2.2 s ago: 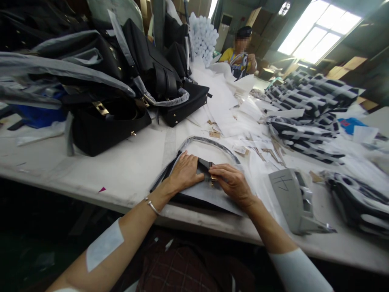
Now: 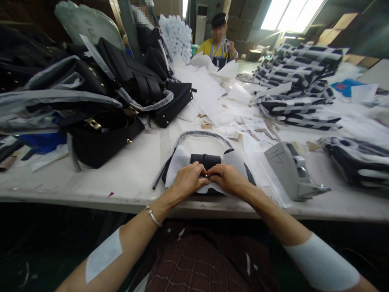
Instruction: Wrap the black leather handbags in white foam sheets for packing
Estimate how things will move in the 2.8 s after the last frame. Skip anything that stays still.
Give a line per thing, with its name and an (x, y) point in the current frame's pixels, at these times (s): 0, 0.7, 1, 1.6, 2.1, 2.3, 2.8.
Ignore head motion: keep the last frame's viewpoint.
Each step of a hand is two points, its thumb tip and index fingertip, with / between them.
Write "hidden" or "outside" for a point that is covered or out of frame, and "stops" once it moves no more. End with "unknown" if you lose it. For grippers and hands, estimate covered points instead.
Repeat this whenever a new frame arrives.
left hand: (207, 180)/(204, 174) (207, 180)/(202, 174) (209, 181)/(204, 173) (183, 188)/(205, 180) (202, 184)/(213, 177) (200, 185)/(216, 178) (209, 186)/(215, 175)
right hand: (210, 176)/(204, 176) (207, 174)/(205, 176) (208, 177)/(206, 173) (232, 185)/(215, 172) (227, 181)/(219, 170) (229, 189)/(220, 173) (228, 172)/(222, 160)

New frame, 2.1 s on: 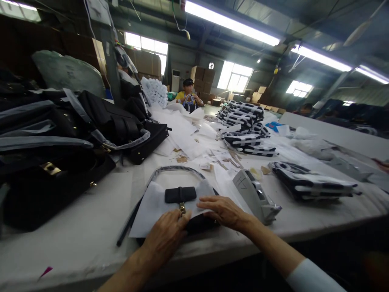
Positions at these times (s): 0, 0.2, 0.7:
right hand: (204, 218)/(196, 206) (206, 226)/(197, 209) (204, 207)/(198, 195)

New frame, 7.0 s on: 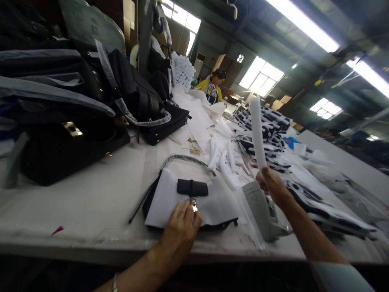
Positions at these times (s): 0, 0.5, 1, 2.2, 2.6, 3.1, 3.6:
black handbag with white cover sheet: (191, 202) (197, 204) (196, 203) (174, 194) (175, 195) (174, 195) (172, 194)
white foam tube: (258, 138) (210, 274) (214, 225) hidden hidden hidden hidden
left hand: (193, 220)/(198, 212) (186, 220)/(203, 217) (194, 224)/(201, 216) (170, 218)/(184, 207) (169, 217)/(184, 206) (172, 223)/(184, 208) (171, 223)/(185, 207)
right hand: (260, 166)/(251, 168) (259, 273)/(254, 262) (226, 226)/(232, 223) (200, 217)/(190, 206) (187, 230)/(186, 208) (223, 175)/(219, 174) (206, 161)/(203, 157)

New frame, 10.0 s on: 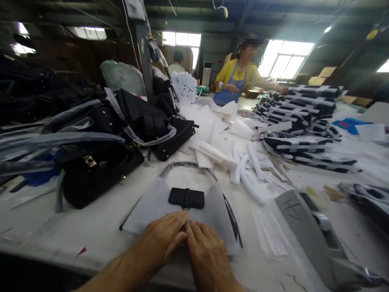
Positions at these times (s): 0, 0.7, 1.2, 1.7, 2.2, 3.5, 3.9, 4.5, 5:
folded white foam sheet: hidden (211, 155) (219, 148) (210, 197) (154, 224) (181, 229) (183, 229) (184, 224) (183, 224)
left hand: (187, 236)/(197, 219) (172, 244)/(185, 235) (171, 245)/(184, 234) (175, 245)/(187, 238) (174, 249)/(188, 237) (184, 255)/(187, 228) (182, 270)/(187, 231) (182, 243)/(190, 226) (183, 239)/(193, 227)
right hand: (193, 237)/(184, 226) (225, 164)/(220, 154) (223, 156)/(225, 163) (238, 229)/(227, 205) (190, 227)/(171, 216) (204, 238)/(194, 229) (203, 268)/(195, 232) (204, 242)/(198, 230) (206, 239)/(196, 227)

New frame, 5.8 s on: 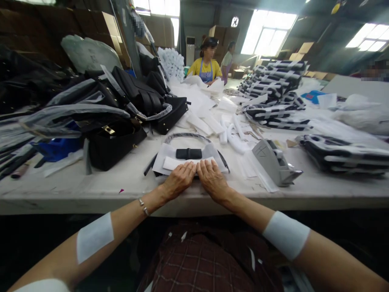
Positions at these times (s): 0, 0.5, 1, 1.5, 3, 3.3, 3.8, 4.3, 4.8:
black handbag with white cover sheet: (188, 161) (188, 162) (186, 159) (187, 157) (180, 151) (180, 151) (180, 151) (179, 146) (179, 143)
white foam tube: hidden hidden hidden hidden (197, 156) (198, 155) (197, 154) (191, 147) (188, 144)
folded white foam sheet: (187, 165) (184, 162) (182, 160) (185, 159) (173, 148) (173, 149) (173, 148) (166, 144) (169, 140)
thin translucent wrapping strip: hidden hidden hidden hidden (251, 168) (250, 166) (258, 164) (213, 178) (190, 191)
left hand: (191, 174)/(197, 166) (192, 172)/(197, 161) (190, 164)/(195, 159) (188, 165)/(195, 159) (178, 160)/(182, 146) (179, 159)/(181, 145) (179, 158)/(181, 145) (176, 151)/(176, 138) (173, 150)/(171, 139)
right hand: (202, 174)/(197, 165) (206, 169)/(200, 164) (201, 165)/(195, 157) (201, 166)/(197, 161) (248, 165)/(246, 166) (250, 164)/(247, 165) (255, 157)/(252, 159) (212, 192)/(207, 192) (207, 165)/(211, 155)

